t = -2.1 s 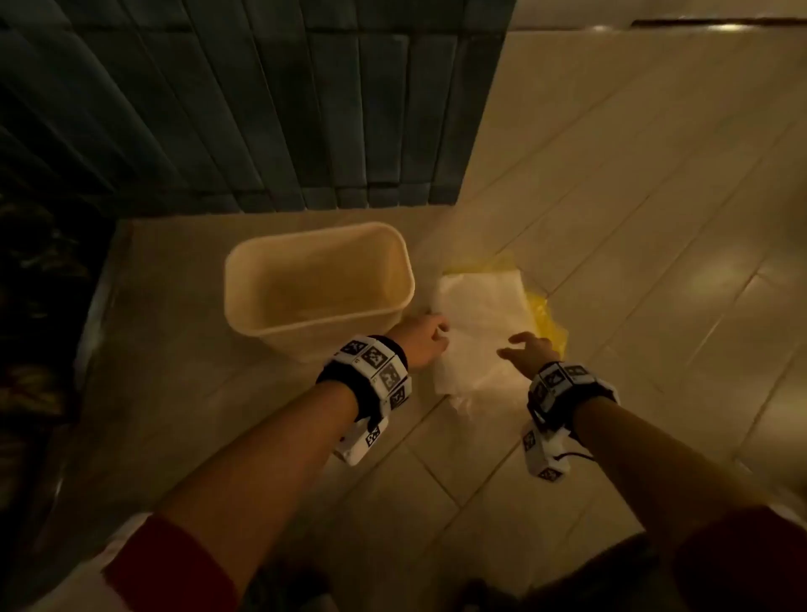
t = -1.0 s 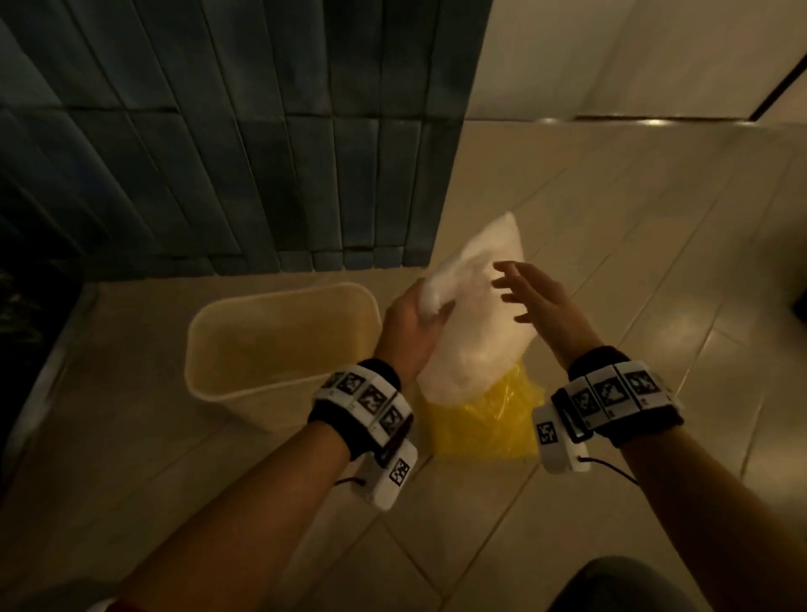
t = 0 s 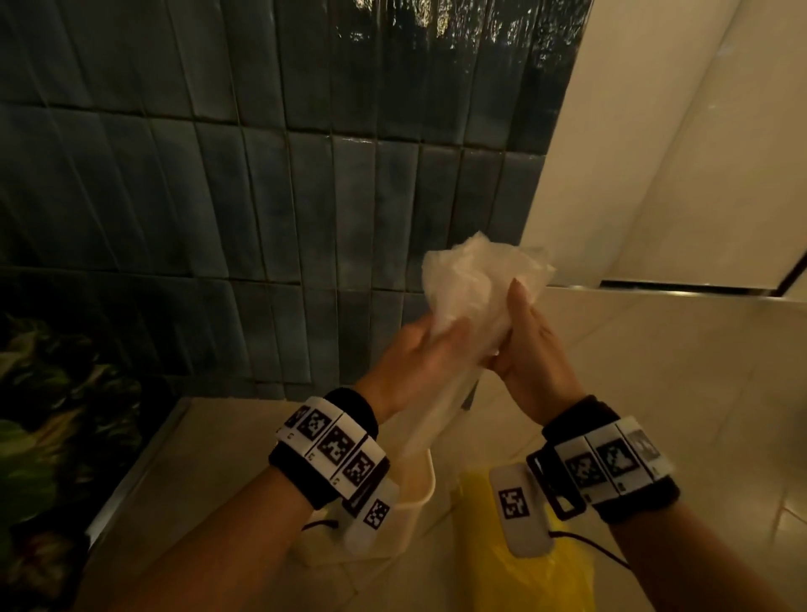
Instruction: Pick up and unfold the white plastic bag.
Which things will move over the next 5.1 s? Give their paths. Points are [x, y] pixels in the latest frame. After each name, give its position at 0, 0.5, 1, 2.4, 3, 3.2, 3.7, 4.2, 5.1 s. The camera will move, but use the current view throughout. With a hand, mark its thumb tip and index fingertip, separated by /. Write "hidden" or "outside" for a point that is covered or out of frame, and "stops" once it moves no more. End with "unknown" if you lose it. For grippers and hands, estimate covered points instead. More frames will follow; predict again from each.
translucent white plastic bag: [467, 315] [450, 332] [447, 315] [398, 269] [381, 319] [382, 321] [450, 309] [425, 271] [454, 299]
left hand: [474, 318]/[477, 306] [413, 272]/[431, 278] [327, 245]/[330, 248] [314, 167]/[324, 171] [350, 153]/[367, 156] [334, 155]/[343, 150] [339, 196]/[337, 162] [350, 170]/[284, 122] [551, 286]/[424, 216]
right hand: [514, 286]/[478, 279] [469, 328]/[463, 308] [571, 320]/[567, 308] [511, 417]/[470, 397] [504, 267]/[548, 192] [525, 233]/[525, 247] [622, 117]/[611, 137] [563, 49]/[543, 33] [412, 21]/outside

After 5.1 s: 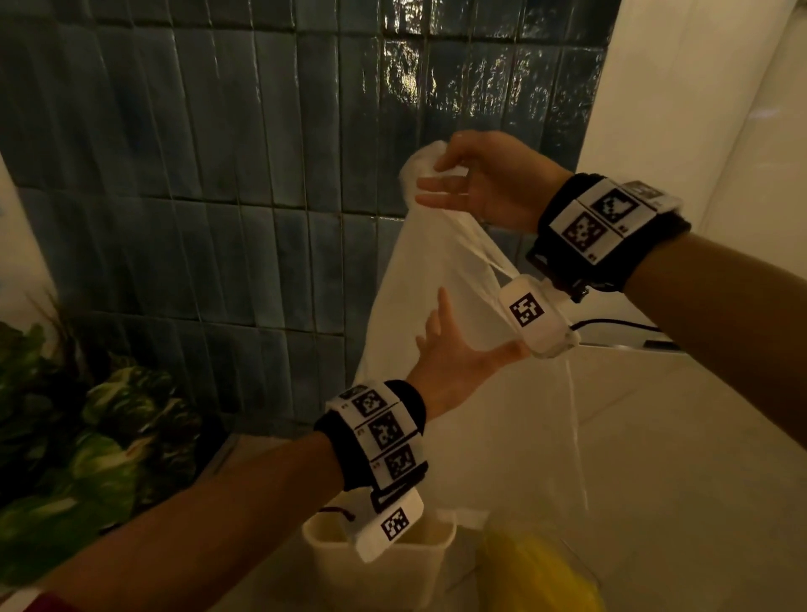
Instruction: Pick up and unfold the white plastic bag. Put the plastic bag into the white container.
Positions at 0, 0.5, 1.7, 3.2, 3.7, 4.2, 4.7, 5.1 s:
translucent white plastic bag: [467, 353] [478, 350] [444, 381] [423, 291] [401, 388] [388, 437] [396, 414] [408, 275]
left hand: [537, 346]/[444, 287] [418, 325]/[420, 321] [370, 350]/[349, 271] [279, 257]/[269, 218] [308, 332]/[294, 317] [352, 404]/[347, 308] [301, 402]/[329, 314] [301, 266]/[265, 184]
right hand: [431, 169]/[429, 154] [492, 169]/[489, 155] [558, 194]/[557, 224] [586, 201]/[577, 192] [563, 353]/[549, 356] [449, 399]/[440, 378] [512, 369]/[501, 300] [520, 267]/[555, 181]

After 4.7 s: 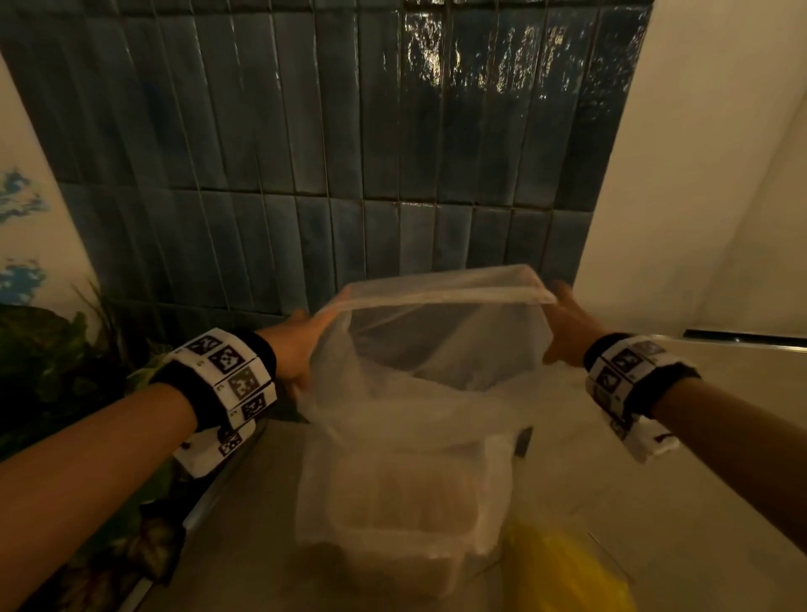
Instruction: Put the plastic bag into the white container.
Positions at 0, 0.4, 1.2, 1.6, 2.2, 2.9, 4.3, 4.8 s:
translucent white plastic bag: [419, 404] [431, 261] [426, 374] [436, 362] [435, 374] [438, 365] [432, 260] [438, 208]
left hand: [324, 390]/[351, 302] [322, 253]/[285, 171] [336, 361]/[333, 326] [347, 369]/[328, 291] [337, 369]/[327, 318] [307, 296]/[311, 322] [389, 322]/[381, 311] [336, 225]/[377, 236]
right hand: [541, 359]/[529, 288] [551, 252]/[591, 157] [547, 369]/[527, 356] [547, 361]/[542, 319] [555, 361]/[543, 353] [594, 296]/[586, 323] [574, 136]/[531, 151] [482, 336]/[494, 289]

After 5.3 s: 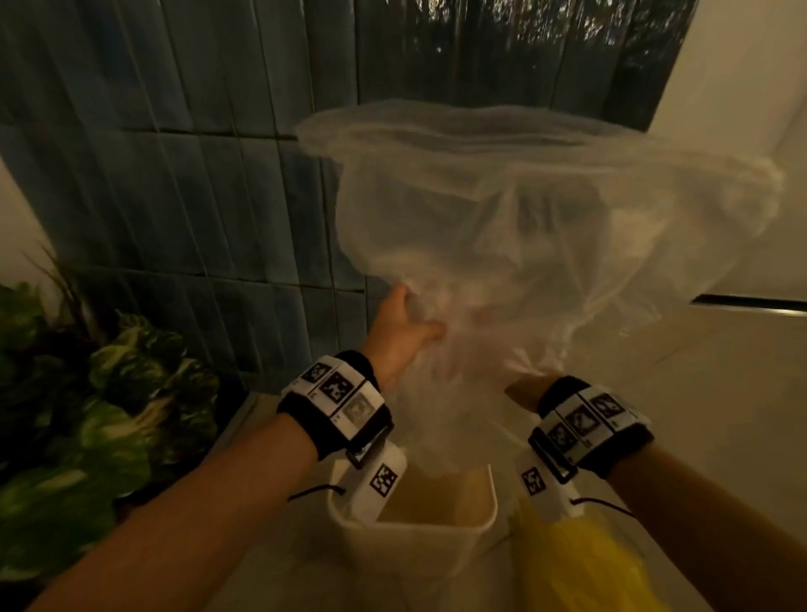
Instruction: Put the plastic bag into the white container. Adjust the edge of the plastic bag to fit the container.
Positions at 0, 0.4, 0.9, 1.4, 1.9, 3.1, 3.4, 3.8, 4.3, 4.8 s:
translucent white plastic bag: [504, 259] [457, 269] [448, 319] [413, 419] [411, 435] [403, 438] [393, 446] [403, 441] [397, 428] [390, 455]
left hand: [448, 323]/[435, 288] [419, 314]/[417, 311] [405, 432]/[406, 410] [390, 504]/[378, 500] [384, 494]/[378, 483] [371, 503]/[367, 515] [348, 503]/[357, 494] [374, 508]/[369, 514] [355, 431]/[343, 435] [352, 502]/[344, 497]

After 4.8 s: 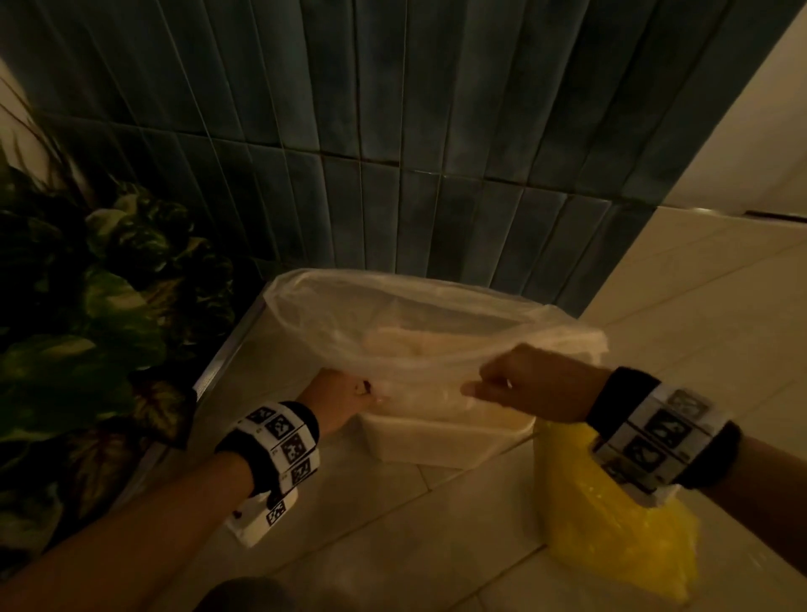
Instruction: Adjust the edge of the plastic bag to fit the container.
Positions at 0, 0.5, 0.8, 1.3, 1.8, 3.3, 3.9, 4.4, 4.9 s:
translucent white plastic bag: [431, 347] [427, 347] [437, 359] [438, 386] [438, 381] [433, 394] [434, 398] [435, 406] [433, 420]
left hand: [385, 392]/[375, 387] [283, 323]/[281, 314] [388, 298]/[392, 296] [385, 438]/[401, 333] [374, 307]/[364, 317] [319, 391]/[316, 353] [375, 393]/[374, 385] [374, 370]/[383, 353] [358, 371]/[356, 345]
right hand: [462, 387]/[496, 413] [489, 417]/[478, 335] [485, 438]/[472, 343] [481, 362]/[492, 327] [509, 329]/[505, 360] [548, 398]/[540, 382] [464, 420]/[465, 393] [442, 388]/[442, 381] [418, 430]/[419, 424]

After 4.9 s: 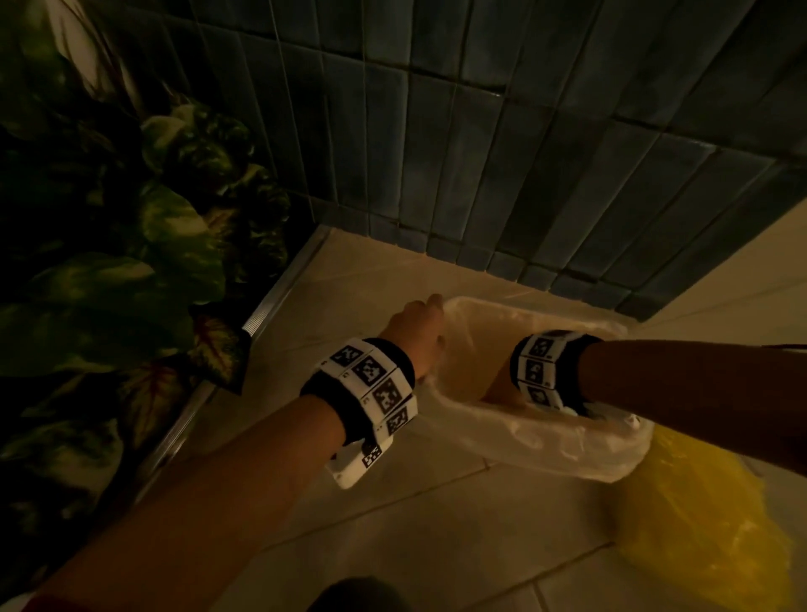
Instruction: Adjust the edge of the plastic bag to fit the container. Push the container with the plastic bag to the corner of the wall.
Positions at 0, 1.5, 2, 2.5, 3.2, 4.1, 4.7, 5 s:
left hand: [441, 335]/[438, 304] [493, 394]/[483, 365] [384, 341]/[349, 329] [358, 363]/[372, 370] [391, 343]/[374, 349] [392, 348]/[409, 348] [385, 350]/[403, 352] [389, 371]/[402, 362]
right hand: [495, 407]/[492, 399] [558, 400]/[565, 389] [637, 398]/[634, 393] [633, 416]/[639, 415] [630, 408]/[627, 412] [625, 407]/[610, 400] [619, 414]/[614, 395] [618, 408]/[606, 399]

